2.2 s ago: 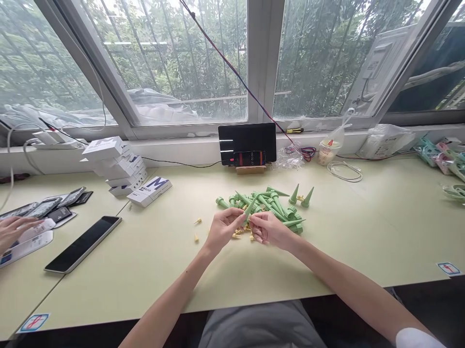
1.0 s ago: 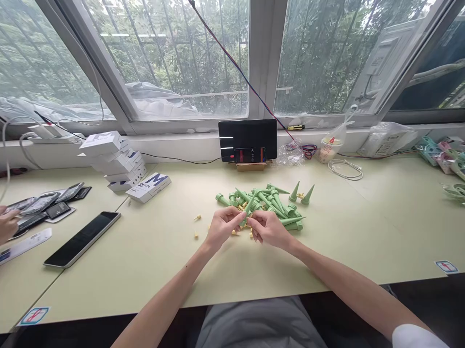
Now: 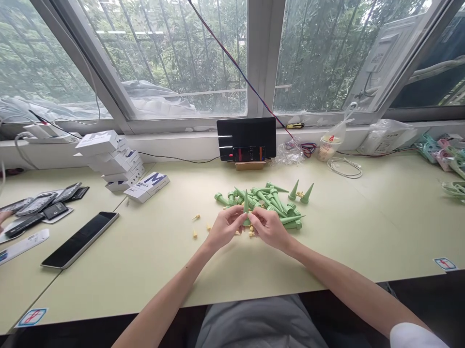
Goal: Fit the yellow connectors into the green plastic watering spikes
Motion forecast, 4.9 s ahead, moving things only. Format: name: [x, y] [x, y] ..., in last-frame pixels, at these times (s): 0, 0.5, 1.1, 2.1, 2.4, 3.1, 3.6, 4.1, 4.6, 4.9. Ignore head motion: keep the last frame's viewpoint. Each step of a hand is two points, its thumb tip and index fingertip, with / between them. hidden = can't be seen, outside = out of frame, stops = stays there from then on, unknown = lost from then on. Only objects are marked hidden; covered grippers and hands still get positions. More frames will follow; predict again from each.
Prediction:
green plastic watering spike: [246, 208] [247, 209] [246, 210] [242, 217] [238, 225] [239, 243] [236, 248] stops
small yellow connector: [249, 214] hidden hidden hidden hidden [245, 241] [244, 249] stops
left hand: [249, 215]/[251, 214] [250, 216]/[250, 215] [249, 216]/[253, 213] [243, 211]/[242, 211] [242, 218]/[240, 221] [242, 230]/[244, 216] [242, 234]/[247, 228] [239, 215]/[238, 219] [244, 215]/[242, 222] [244, 216]/[242, 223]
right hand: [249, 215]/[257, 226] [251, 215]/[259, 226] [251, 216]/[262, 226] [248, 220]/[258, 229] [245, 223]/[250, 231] [248, 218]/[255, 228] [249, 218]/[251, 227] [250, 220]/[247, 222] [251, 235]/[249, 237] [253, 234]/[249, 235]

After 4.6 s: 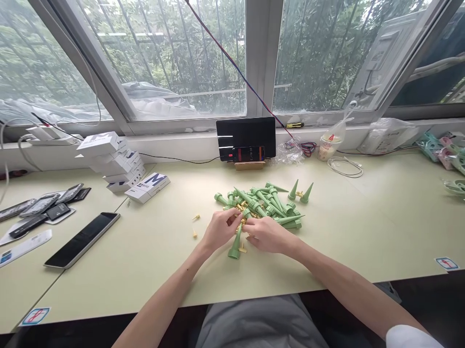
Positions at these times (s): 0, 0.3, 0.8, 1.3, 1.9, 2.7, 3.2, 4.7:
small yellow connector: hidden hidden hidden [245, 227] [246, 219] [247, 217] [246, 218] [252, 207]
left hand: [243, 215]/[241, 222] [244, 216]/[241, 223] [244, 216]/[242, 224] [244, 216]/[242, 224] [241, 211]/[238, 221] [246, 215]/[243, 226] [244, 214]/[238, 226] [248, 224]/[247, 224]
right hand: [251, 235]/[248, 236] [252, 234]/[248, 235] [254, 236]/[256, 239] [254, 234]/[255, 238] [248, 219]/[246, 219] [246, 220]/[244, 219] [247, 218]/[244, 220] [253, 209]/[253, 208]

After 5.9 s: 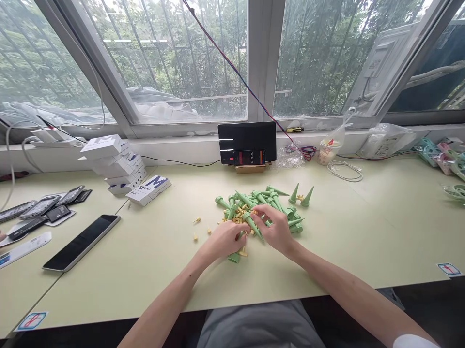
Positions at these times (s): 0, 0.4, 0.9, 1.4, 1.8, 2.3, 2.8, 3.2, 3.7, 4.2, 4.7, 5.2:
green plastic watering spike: [235, 255] [237, 252] [241, 236] [237, 222] [239, 218] [235, 215] [237, 217] [234, 217] [226, 214] [228, 207] stops
small yellow connector: [243, 254] [245, 249] [238, 236] [230, 221] hidden hidden hidden hidden hidden hidden hidden hidden
left hand: [241, 237]/[247, 240] [241, 232]/[245, 239] [243, 218]/[248, 220] [235, 206]/[236, 209] [235, 203]/[238, 205] [233, 203]/[239, 199] [237, 207]/[237, 207] [237, 207]/[234, 208] [233, 203]/[229, 199] [237, 206]/[236, 212] stops

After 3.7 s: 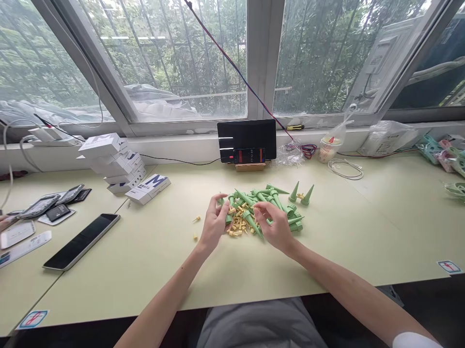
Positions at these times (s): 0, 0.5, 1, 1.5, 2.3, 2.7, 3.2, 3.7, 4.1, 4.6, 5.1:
green plastic watering spike: [226, 213] [228, 206] [226, 205] [226, 204] [231, 206] [233, 208] [235, 209] stops
small yellow connector: [255, 207] [254, 208] [252, 210] [250, 210] [249, 214] [247, 215] stops
left hand: [232, 202]/[229, 197] [236, 205]/[235, 211] [237, 205]/[233, 210] [239, 206]/[233, 212] [243, 209]/[236, 216] [244, 210]/[238, 217] [247, 211]/[239, 219] stops
right hand: [256, 211]/[253, 211] [256, 212]/[252, 212] [254, 214]/[251, 215] [252, 214]/[247, 211] [248, 217]/[249, 218] [247, 218]/[248, 219] [246, 219]/[248, 219] stops

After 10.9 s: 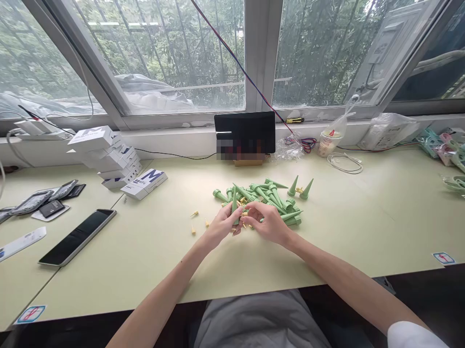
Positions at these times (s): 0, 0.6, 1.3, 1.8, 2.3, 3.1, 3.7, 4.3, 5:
right hand: [243, 218]/[242, 213] [245, 216]/[244, 219] [245, 214]/[249, 226] [245, 216]/[243, 217] [245, 216]/[245, 218] [247, 213]/[249, 224] [245, 215]/[246, 219] [245, 214]/[248, 225] [245, 215]/[245, 223]

